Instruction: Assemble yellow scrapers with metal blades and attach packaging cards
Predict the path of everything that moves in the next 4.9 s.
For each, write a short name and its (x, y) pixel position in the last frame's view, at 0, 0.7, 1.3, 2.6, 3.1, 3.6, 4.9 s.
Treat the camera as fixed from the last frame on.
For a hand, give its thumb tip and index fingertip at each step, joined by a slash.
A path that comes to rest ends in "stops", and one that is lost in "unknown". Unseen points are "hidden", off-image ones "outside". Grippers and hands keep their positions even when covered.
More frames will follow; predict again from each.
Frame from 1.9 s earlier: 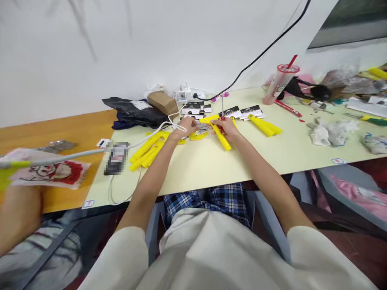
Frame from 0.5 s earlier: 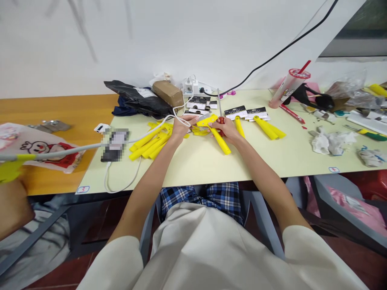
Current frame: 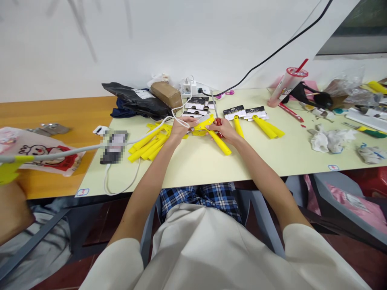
left hand: (203, 122)/(198, 122) (204, 124)/(198, 122) (202, 124)/(198, 125) (206, 126)/(206, 116) (205, 123)/(206, 118) (203, 122)/(207, 116) (204, 121)/(204, 110)
right hand: (204, 129)/(215, 125) (202, 131)/(212, 128) (202, 130)/(213, 127) (205, 122)/(214, 123) (208, 119)/(213, 120) (207, 122)/(216, 122) (205, 122)/(217, 121)

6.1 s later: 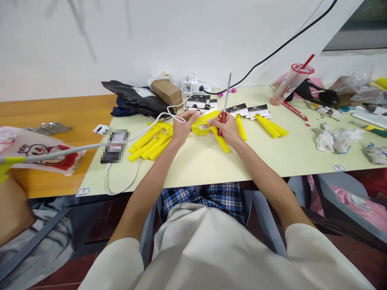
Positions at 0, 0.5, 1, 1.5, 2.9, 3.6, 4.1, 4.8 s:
yellow plastic scraper: (214, 130) (214, 129) (214, 121) (210, 121) (196, 123) (193, 125) (195, 129) (196, 129)
red-handled screwdriver: (224, 115) (224, 116) (226, 105) (223, 103) (230, 107) (220, 113) (217, 117) (217, 118)
left hand: (201, 112)/(202, 113) (202, 114)/(202, 113) (209, 119)/(208, 104) (210, 115)/(210, 96) (199, 116)/(194, 112) (199, 114)/(192, 114) (200, 122)/(195, 116) (201, 122)/(195, 115)
right hand: (206, 120)/(221, 117) (207, 119)/(222, 118) (208, 106)/(221, 107) (210, 105)/(219, 108) (217, 104)/(224, 108) (213, 120)/(219, 116) (212, 127)/(216, 121) (213, 125)/(216, 120)

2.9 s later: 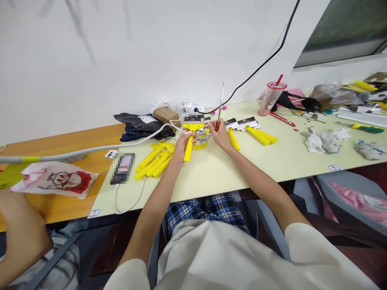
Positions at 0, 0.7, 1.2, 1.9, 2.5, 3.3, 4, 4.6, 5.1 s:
red-handled screwdriver: (218, 123) (213, 129) (211, 133) (211, 134) (216, 124) stops
right hand: (207, 122)/(214, 124) (207, 135)/(212, 131) (208, 141)/(210, 135) (208, 140)/(210, 135) (207, 128)/(213, 126) (199, 130)/(207, 127) (200, 131)/(209, 128) (199, 132)/(208, 128) (201, 132)/(214, 128)

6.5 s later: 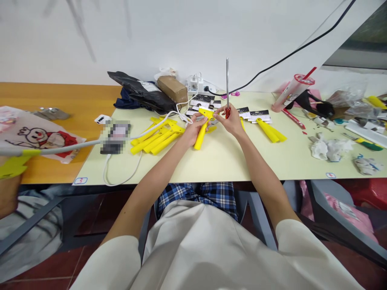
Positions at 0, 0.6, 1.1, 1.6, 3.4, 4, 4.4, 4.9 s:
yellow plastic scraper: (203, 128) (203, 129) (203, 128) (203, 128) (203, 128) (196, 122) (199, 125) (200, 125)
red-handled screwdriver: (228, 110) (222, 112) (230, 109) (229, 110) (227, 113) (217, 118) stops
left hand: (210, 119)/(202, 115) (210, 120)/(203, 117) (210, 120)/(202, 117) (210, 119)/(202, 116) (211, 119)/(202, 116) (200, 112)/(192, 112) (204, 114)/(195, 113) (205, 115)/(195, 115)
right hand: (211, 115)/(222, 112) (211, 116)/(220, 116) (214, 112)/(227, 111) (212, 115)/(225, 112) (211, 113)/(221, 117) (209, 126)/(214, 121) (212, 124)/(217, 120) (214, 120)/(218, 119)

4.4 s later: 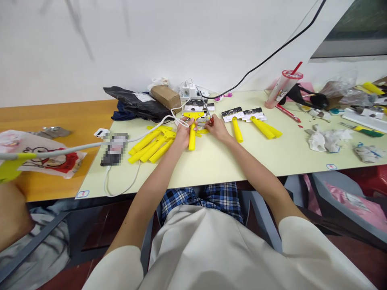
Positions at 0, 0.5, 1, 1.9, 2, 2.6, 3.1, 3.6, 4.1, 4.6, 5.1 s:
yellow plastic scraper: (193, 129) (194, 129) (194, 130) (196, 131) (196, 131) (200, 135) (200, 136) (200, 137) (199, 135) stops
red-handled screwdriver: (212, 120) (212, 119) (215, 117) (213, 116) (216, 114) (215, 115) (215, 116) (216, 118) (220, 113) (214, 81) (220, 88)
left hand: (197, 118)/(189, 118) (198, 119)/(189, 120) (198, 120)/(189, 120) (201, 122)/(191, 121) (202, 122)/(191, 122) (206, 128)/(198, 124) (208, 129)/(200, 125) (209, 130)/(201, 126) (206, 129)/(200, 125) (202, 127)/(196, 125) (203, 126)/(197, 125)
right hand: (207, 126)/(211, 122) (208, 122)/(212, 121) (209, 123)/(214, 120) (209, 120)/(211, 118) (211, 117)/(214, 116) (200, 120)/(212, 117) (202, 124)/(213, 119) (201, 127)/(216, 121) (205, 113)/(217, 116) (208, 89)/(215, 82) (216, 89)/(222, 80)

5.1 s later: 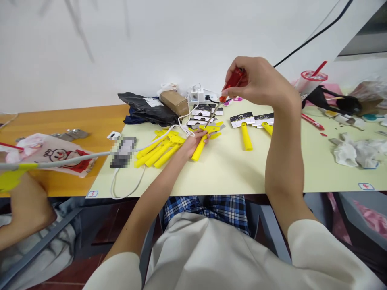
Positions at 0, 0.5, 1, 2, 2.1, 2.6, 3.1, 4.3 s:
red-handled screwdriver: (226, 94) (225, 95) (223, 97) (211, 99) (211, 98) stops
right hand: (221, 96)/(228, 86) (224, 95)/(228, 87) (225, 97)/(227, 88) (206, 98)/(209, 89) (205, 100)/(207, 87) (202, 98)/(201, 79) (201, 95)/(200, 74) (200, 100)/(200, 80)

